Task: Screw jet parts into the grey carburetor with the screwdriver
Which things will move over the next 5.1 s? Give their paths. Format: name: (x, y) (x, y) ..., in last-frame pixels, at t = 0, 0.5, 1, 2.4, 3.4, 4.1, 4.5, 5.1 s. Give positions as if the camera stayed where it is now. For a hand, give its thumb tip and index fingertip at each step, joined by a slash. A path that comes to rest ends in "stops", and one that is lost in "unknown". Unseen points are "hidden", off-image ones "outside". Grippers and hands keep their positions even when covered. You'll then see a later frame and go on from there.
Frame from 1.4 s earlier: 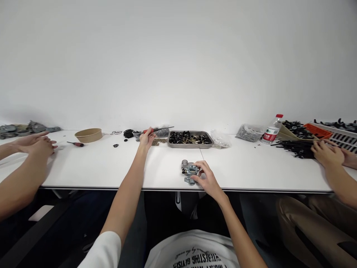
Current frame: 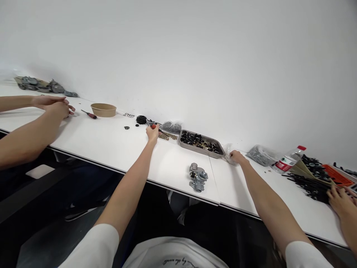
red-handled screwdriver: (154, 126) (152, 125) (152, 126) (153, 128) hidden (183, 136) (186, 139) (186, 139)
small brass jet part: hidden hidden hidden (203, 172) hidden (196, 153) (196, 155) (196, 157)
right hand: (226, 154)/(228, 153) (228, 157)/(230, 156) (239, 150)/(239, 150) (205, 172)/(204, 174) (202, 173)/(200, 169) (194, 155)/(195, 152) (194, 158)/(193, 157) (194, 158)/(194, 159)

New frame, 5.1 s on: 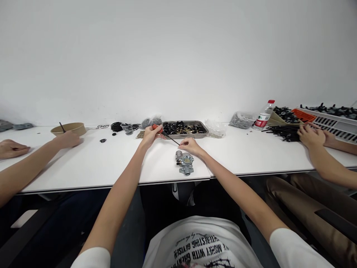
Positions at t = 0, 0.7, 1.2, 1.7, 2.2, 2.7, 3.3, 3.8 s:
red-handled screwdriver: (163, 132) (166, 133) (162, 132) (159, 131) (146, 128) (161, 141) (168, 144) (172, 145)
small brass jet part: (180, 145) (181, 146) (179, 145) (176, 140) (172, 140) (183, 160) hidden hidden
left hand: (163, 125)/(161, 129) (167, 130)/(165, 130) (161, 125)/(161, 129) (156, 122)/(156, 127) (139, 119)/(141, 123) (159, 134)/(160, 135) (167, 137)/(168, 138) (172, 139)/(173, 139)
right hand: (178, 147)/(179, 148) (179, 149)/(180, 148) (185, 146)/(180, 142) (182, 176)/(171, 162) (179, 177)/(176, 161) stops

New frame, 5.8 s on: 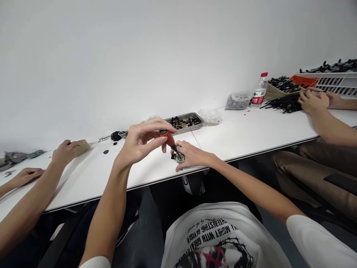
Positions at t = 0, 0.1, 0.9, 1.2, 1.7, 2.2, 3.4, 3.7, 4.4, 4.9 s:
grey metal carburetor: (178, 156) (178, 156) (179, 156) (178, 156) (180, 155) (182, 157) (182, 142) (182, 141) stops
red-handled screwdriver: (172, 143) (171, 144) (171, 142) (173, 141) (173, 139) (174, 131) (178, 116) (179, 113) (175, 103) (172, 106)
left hand: (170, 141)/(177, 133) (171, 143)/(175, 135) (170, 139)/(175, 130) (171, 138)/(177, 127) (175, 130)/(177, 122) (177, 121)/(179, 113) (183, 107)/(183, 103) (183, 107)/(184, 103) (177, 104)/(180, 100) (176, 105)/(179, 101)
right hand: (176, 171)/(172, 155) (176, 171)/(172, 154) (176, 171)/(172, 155) (176, 171)/(172, 155) (178, 164)/(172, 152) (182, 152)/(173, 146) (183, 138)/(174, 136) (183, 138)/(174, 136) (182, 137)/(174, 135) (180, 138)/(171, 135)

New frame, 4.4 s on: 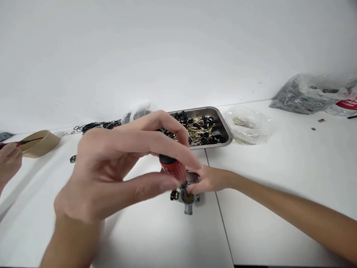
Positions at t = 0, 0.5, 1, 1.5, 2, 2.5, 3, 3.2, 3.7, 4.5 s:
grey metal carburetor: (187, 195) (183, 203) (184, 199) (186, 196) (186, 195) (186, 197) (187, 199) (186, 199) (188, 200) (190, 199)
red-handled screwdriver: (177, 172) (161, 173) (162, 180) (215, 195) (176, 203) (171, 218) (184, 188) (188, 205) (197, 258) (215, 250)
left hand: (185, 179)/(205, 166) (180, 203)/(195, 172) (172, 213)/(196, 175) (189, 177)/(235, 145) (185, 212)/(195, 197) (182, 210)/(199, 194) (211, 170)/(198, 175) (237, 179)/(207, 195) unknown

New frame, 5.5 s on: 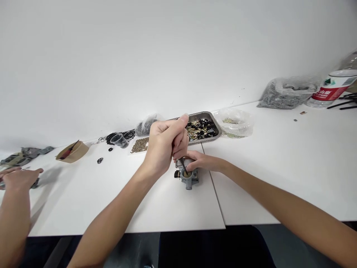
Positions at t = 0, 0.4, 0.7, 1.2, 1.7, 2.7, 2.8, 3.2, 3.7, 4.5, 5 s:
red-handled screwdriver: (181, 159) (182, 161) (183, 161) (177, 153) (183, 156) (185, 163) (185, 164) (187, 151) (184, 156) (183, 154) (192, 156)
left hand: (194, 113)/(174, 144) (191, 123)/(167, 142) (181, 114)/(167, 133) (185, 107)/(169, 133) (195, 112)/(170, 136) (196, 123)/(167, 145) (195, 125)/(166, 145) (211, 124)/(188, 140) (202, 156)/(180, 165) (205, 128)/(198, 142) (213, 176)/(196, 171)

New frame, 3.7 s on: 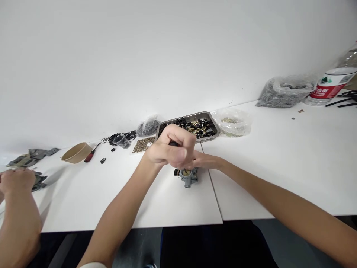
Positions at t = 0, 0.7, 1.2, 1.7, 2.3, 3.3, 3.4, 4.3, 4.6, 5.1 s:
red-handled screwdriver: (178, 153) (179, 151) (186, 152) (182, 145) (174, 153) (176, 150) stops
left hand: (193, 152)/(176, 161) (198, 127)/(192, 140) (202, 169)/(190, 166) (190, 139)/(184, 147) (178, 125)/(170, 137) (185, 133)/(177, 142) (194, 137)/(182, 146) (198, 134)/(187, 143) (190, 135)/(179, 144) (185, 136)/(177, 143)

